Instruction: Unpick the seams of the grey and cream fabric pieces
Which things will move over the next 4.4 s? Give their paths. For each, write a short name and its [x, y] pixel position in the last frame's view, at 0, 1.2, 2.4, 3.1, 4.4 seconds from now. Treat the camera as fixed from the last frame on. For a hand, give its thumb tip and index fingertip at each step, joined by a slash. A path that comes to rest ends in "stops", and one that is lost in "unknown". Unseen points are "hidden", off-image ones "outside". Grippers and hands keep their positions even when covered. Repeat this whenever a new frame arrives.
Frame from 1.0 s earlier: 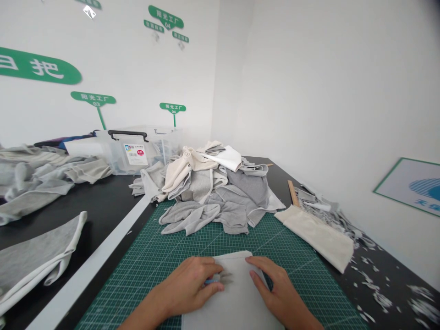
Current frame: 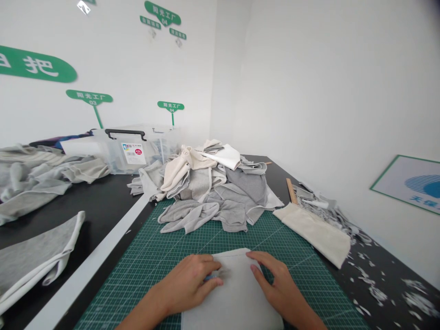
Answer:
blue thread snips: [215, 273] [214, 274] [216, 275] [228, 276] [167, 263]
left hand: [221, 281]/[219, 282] [222, 280]/[223, 277] [223, 280]/[225, 277] [235, 283]/[235, 280] [175, 261]/[180, 261]
right hand: [254, 266]/[247, 256] [256, 264]/[248, 253] [257, 263]/[249, 251] [260, 261]/[253, 249] [259, 287]/[240, 272]

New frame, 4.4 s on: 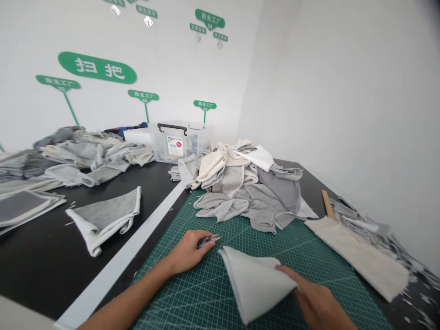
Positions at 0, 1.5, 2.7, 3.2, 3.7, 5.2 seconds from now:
blue thread snips: [208, 240] [209, 244] [245, 252] [239, 251] [228, 252] [230, 251]
light grey folded fabric piece: [254, 282] [110, 211] stops
crumpled grey fabric piece: [221, 206] [214, 200] [254, 278] [253, 271] [248, 270] [253, 281]
left hand: [215, 240]/[217, 242] [214, 250]/[213, 249] [257, 256]/[256, 260] [248, 260]/[251, 257] [238, 260]/[240, 255] [245, 255]/[239, 266]
right hand: [293, 285]/[274, 265] [221, 204]/[220, 198] [267, 283]/[263, 264] [277, 274]/[269, 263] [240, 243]/[239, 238] [334, 281]/[334, 276]

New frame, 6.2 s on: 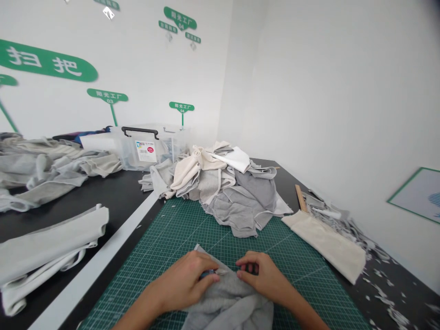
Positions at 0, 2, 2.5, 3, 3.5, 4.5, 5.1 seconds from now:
crumpled grey fabric piece: [229, 299] [226, 304] [226, 306] [226, 306] [224, 305] [223, 308] [225, 310]
right hand: [239, 274]/[236, 268] [276, 280]/[270, 276] [253, 281]/[247, 274] [250, 301]/[246, 272] [249, 306]/[245, 275] stops

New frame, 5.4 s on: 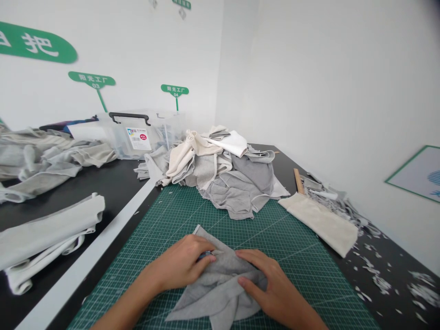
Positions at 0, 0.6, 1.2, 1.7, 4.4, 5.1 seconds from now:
blue thread snips: [208, 254] [208, 250] [208, 250] [210, 254] hidden [175, 225]
crumpled grey fabric piece: [219, 284] [220, 285] [219, 286] [220, 286] [53, 229] [61, 231]
cream fabric piece: [204, 145] [204, 145] [204, 145] [204, 145] [204, 145] [199, 138]
left hand: [215, 259]/[218, 260] [214, 253]/[218, 251] [216, 256]/[221, 249] [217, 258]/[222, 257] [174, 227]/[179, 228] [178, 224]/[182, 227]
right hand: [243, 281]/[238, 255] [244, 281]/[238, 256] [244, 281]/[238, 256] [244, 282]/[239, 255] [46, 237]/[40, 224] [184, 141]/[193, 139]

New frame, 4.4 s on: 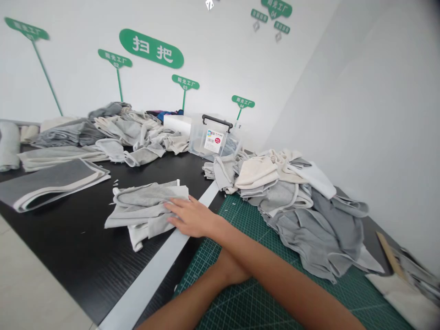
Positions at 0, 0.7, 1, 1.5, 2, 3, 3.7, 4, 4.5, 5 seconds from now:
blue thread snips: hidden [254, 252] [255, 251] [256, 252] [259, 256] [263, 257] outside outside outside outside
cream fabric piece: [283, 164] [279, 160] [295, 163] [429, 145] outside [296, 324] outside outside outside outside
left hand: [260, 257]/[261, 259] [263, 254]/[258, 256] [261, 252]/[257, 254] [265, 254]/[262, 258] [270, 259]/[266, 260] [276, 262]/[270, 256] outside outside outside outside
right hand: [169, 216]/[164, 201] [273, 163]/[280, 163] [304, 144]/[302, 150] outside outside outside/[320, 322] outside/[347, 320] outside/[346, 318] stops

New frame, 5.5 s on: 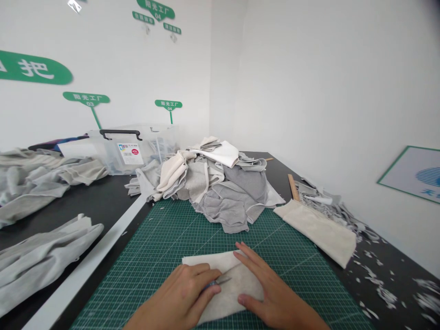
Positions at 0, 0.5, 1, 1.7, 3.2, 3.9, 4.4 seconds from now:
blue thread snips: [217, 280] [216, 280] [217, 280] [219, 282] [220, 286] [210, 276] [170, 247]
cream fabric piece: [224, 285] [224, 285] [224, 285] [224, 286] [223, 284] [222, 287] [207, 284]
left hand: [217, 290]/[224, 279] [215, 291]/[222, 280] [215, 291]/[223, 280] [216, 290]/[223, 282] [221, 295]/[229, 280] [215, 280]/[221, 268] [175, 248]/[181, 241]

